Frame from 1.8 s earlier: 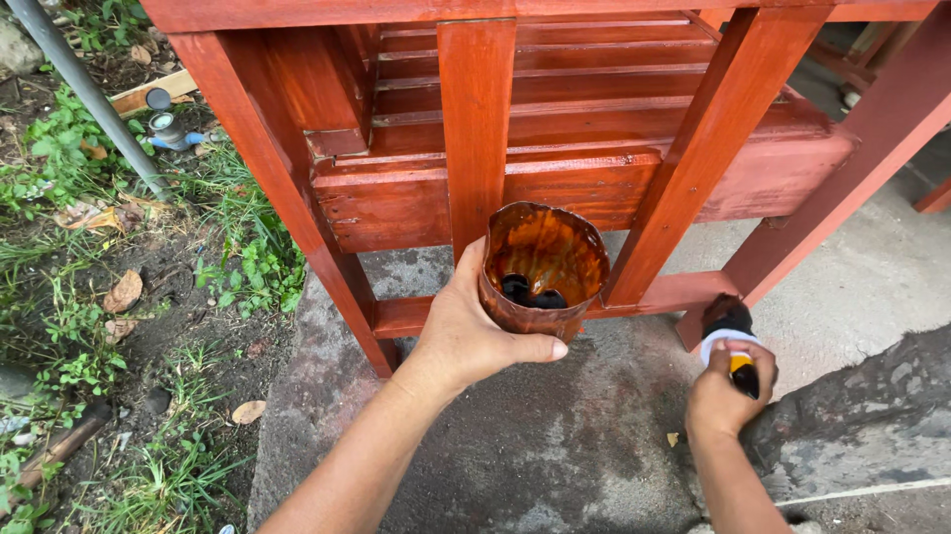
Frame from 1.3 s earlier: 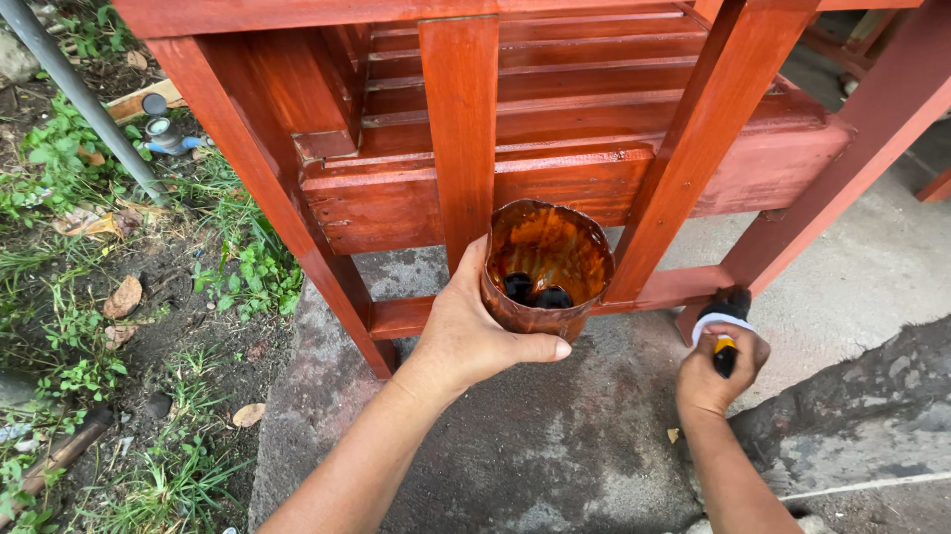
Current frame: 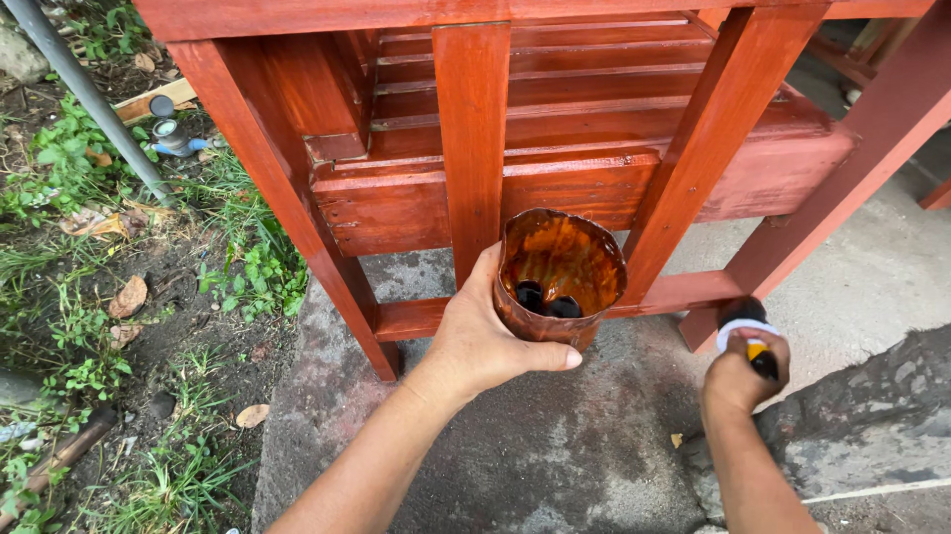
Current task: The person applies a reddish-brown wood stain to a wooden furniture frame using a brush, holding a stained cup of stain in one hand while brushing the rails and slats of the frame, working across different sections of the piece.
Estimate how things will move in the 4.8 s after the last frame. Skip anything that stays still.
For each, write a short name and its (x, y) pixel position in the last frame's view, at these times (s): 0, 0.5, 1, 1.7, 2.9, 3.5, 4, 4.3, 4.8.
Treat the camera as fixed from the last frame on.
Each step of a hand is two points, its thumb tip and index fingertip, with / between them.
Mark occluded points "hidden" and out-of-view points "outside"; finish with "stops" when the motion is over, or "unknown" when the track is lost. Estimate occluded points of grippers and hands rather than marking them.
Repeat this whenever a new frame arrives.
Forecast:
stained brown plastic cup: (559, 279) (567, 282) (542, 281) (489, 289) (392, 263) (429, 270) (468, 272) (478, 277) (436, 267)
paintbrush with yellow-black handle and white wrap: (749, 337) (630, 366) (646, 355) (585, 353) (457, 394) (505, 384) (578, 371) (637, 361) (584, 288)
left hand: (575, 359)/(530, 240) (583, 364)/(536, 243) (558, 364)/(510, 244) (509, 373)/(464, 254) (427, 344)/(364, 230) (460, 356)/(406, 233) (499, 357)/(445, 240) (508, 360)/(460, 244) (469, 352)/(415, 234)
right hand: (730, 332)/(740, 337) (624, 368)/(631, 368) (634, 357)/(641, 358) (579, 362)/(582, 360) (467, 416)/(463, 416) (515, 392)/(514, 398) (590, 392)/(592, 395) (649, 383)/(643, 388) (578, 290)/(593, 281)

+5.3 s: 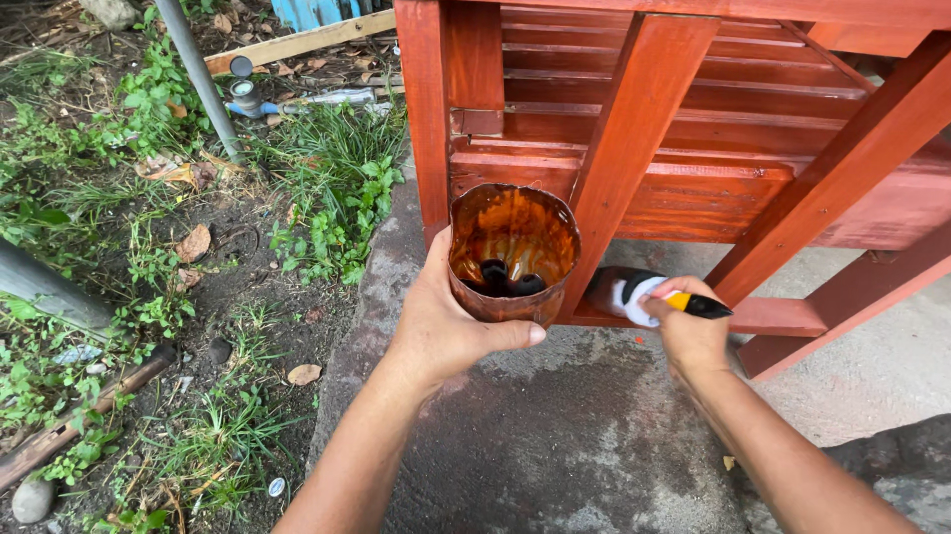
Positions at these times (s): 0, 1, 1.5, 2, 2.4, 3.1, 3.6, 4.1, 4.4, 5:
stained brown plastic cup: (513, 254) (502, 241) (481, 227) (458, 223) (480, 242) (530, 269) (515, 263) (486, 271) (492, 269) (486, 279)
paintbrush with yellow-black handle and white wrap: (652, 298) (618, 317) (537, 307) (544, 302) (529, 330) (652, 303) (693, 302) (622, 263) (657, 270) (653, 279)
left hand: (540, 337)/(485, 222) (533, 325)/(472, 205) (510, 314)/(449, 195) (488, 307)/(425, 192) (505, 326)/(448, 206) (549, 352)/(507, 235) (537, 343)/(485, 224) (508, 352)/(458, 234) (514, 347)/(465, 232) (508, 359)/(462, 237)
right hand: (636, 304)/(648, 298) (613, 322)/(616, 316) (533, 309)/(527, 294) (546, 302)/(548, 297) (521, 331)/(517, 318) (651, 333)/(635, 313) (681, 307)/(690, 302) (593, 267)/(597, 246) (638, 267)/(645, 246) (564, 225)/(557, 225)

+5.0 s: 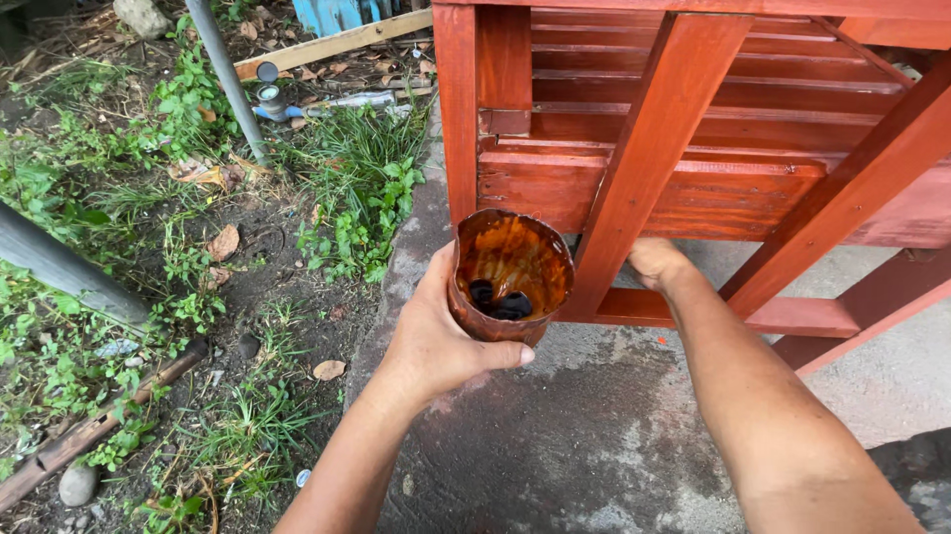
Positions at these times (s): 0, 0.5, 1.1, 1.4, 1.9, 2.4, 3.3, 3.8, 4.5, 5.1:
stained brown plastic cup: (510, 277) (503, 252) (492, 234) (476, 232) (517, 264) (574, 303) (631, 352) (664, 340) (695, 333) (694, 317)
paintbrush with yellow-black handle and white wrap: (676, 278) (672, 286) (636, 290) (619, 291) (583, 295) (766, 262) (714, 356) (914, 329) outside outside
left hand: (531, 356)/(486, 236) (528, 333)/(477, 217) (517, 314)/(460, 198) (504, 310)/(439, 195) (536, 340)/(492, 233) (577, 371)/(536, 264) (648, 413)/(616, 311) (667, 404)/(639, 301) (689, 402)/(658, 288) (689, 387)/(654, 274)
right hand: (585, 224)/(578, 224) (664, 271)/(678, 263) (534, 307)/(540, 296) (527, 306)/(528, 303) (569, 299)/(563, 269) (745, 277)/(755, 250) (743, 389)/(724, 364) (914, 334)/(948, 341) (939, 288)/(947, 288) (916, 297)/(919, 289)

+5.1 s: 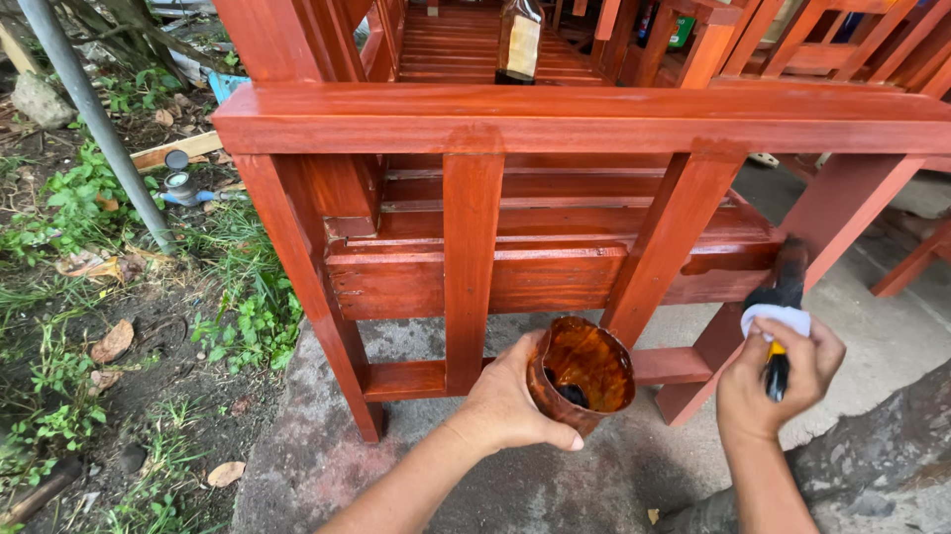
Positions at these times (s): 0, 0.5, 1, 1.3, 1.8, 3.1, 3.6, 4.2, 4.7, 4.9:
paintbrush with yellow-black handle and white wrap: (779, 319) (768, 337) (764, 339) (760, 351) (709, 372) (747, 344) (721, 354) (735, 358) (725, 345) (765, 335)
right hand: (759, 337)/(757, 331) (750, 347)/(758, 346) (749, 341)/(767, 344) (752, 368)/(796, 363) (708, 380)/(734, 376) (731, 360)/(731, 360) (713, 357)/(729, 363) (722, 365)/(748, 367) (712, 353)/(730, 354) (748, 346)/(787, 344)

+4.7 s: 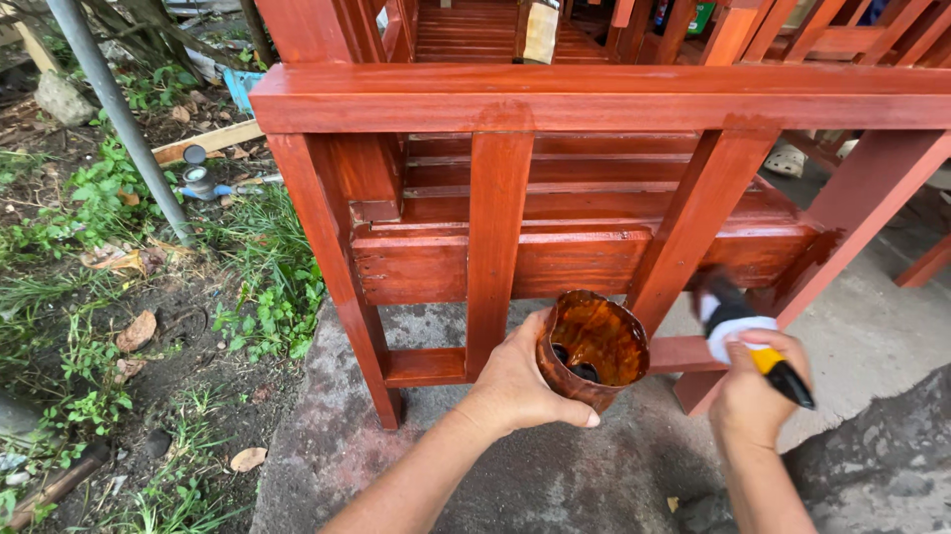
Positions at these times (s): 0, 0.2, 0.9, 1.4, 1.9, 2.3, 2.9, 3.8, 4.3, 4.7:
stained brown plastic cup: (591, 350) (596, 351) (603, 353) (593, 350) (590, 352) (595, 352) (600, 354) (605, 351) (603, 348) (612, 347)
paintbrush with yellow-black handle and white wrap: (744, 335) (786, 324) (749, 346) (761, 329) (752, 338) (821, 328) (838, 302) (772, 341) (823, 303) (786, 317)
left hand: (596, 422)/(558, 310) (598, 427)/(561, 315) (606, 426)/(567, 313) (596, 421)/(559, 310) (594, 424)/(560, 314) (597, 425)/(563, 313) (603, 428)/(569, 317) (608, 425)/(570, 310) (605, 423)/(569, 311) (615, 422)/(579, 309)
right hand: (732, 343)/(750, 344) (769, 336)/(810, 333) (737, 351)/(765, 351) (746, 334)/(777, 338) (737, 341)/(772, 341) (796, 332)/(815, 339) (818, 321)/(826, 325) (763, 358)/(762, 358) (799, 306)/(826, 310) (771, 323)/(812, 321)

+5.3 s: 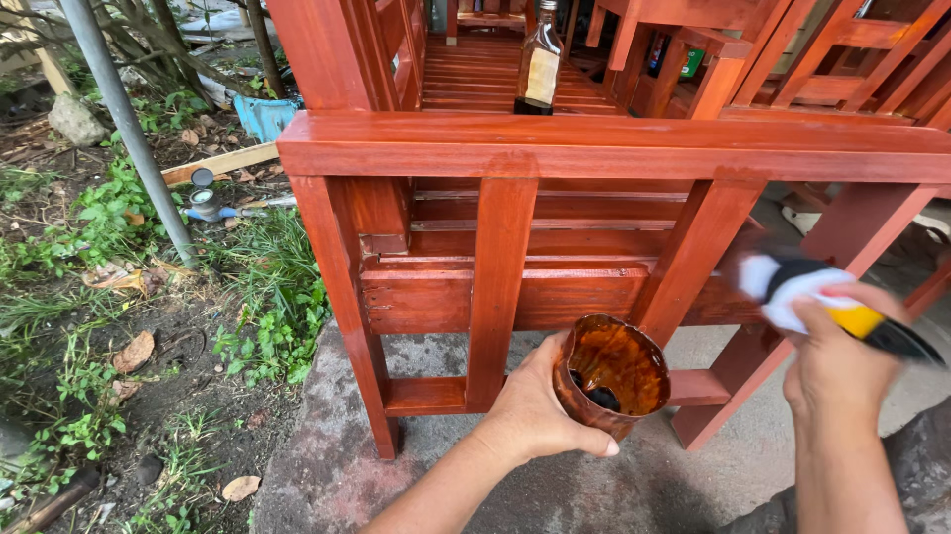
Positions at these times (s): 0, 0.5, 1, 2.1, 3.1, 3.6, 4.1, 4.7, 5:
stained brown plastic cup: (611, 375) (612, 369) (614, 364) (634, 368) (601, 359) (591, 365) (590, 371) (604, 363) (609, 367)
paintbrush with yellow-black handle and white wrap: (817, 297) (806, 270) (773, 275) (810, 260) (824, 245) (799, 317) (738, 390) (834, 269) (822, 258)
left hand: (613, 452)/(575, 337) (613, 444)/(576, 329) (615, 444)/(578, 327) (635, 445)/(599, 327) (604, 433)/(568, 323) (596, 436)/(559, 328) (597, 441)/(564, 335) (607, 436)/(573, 325) (613, 444)/(574, 329)
right hand: (795, 308)/(833, 300) (803, 280)/(792, 265) (778, 293)/(762, 281) (782, 279)/(772, 285) (796, 245)/(832, 224) (779, 328)/(804, 328) (737, 398)/(767, 397) (818, 289)/(882, 281) (804, 274)/(861, 263)

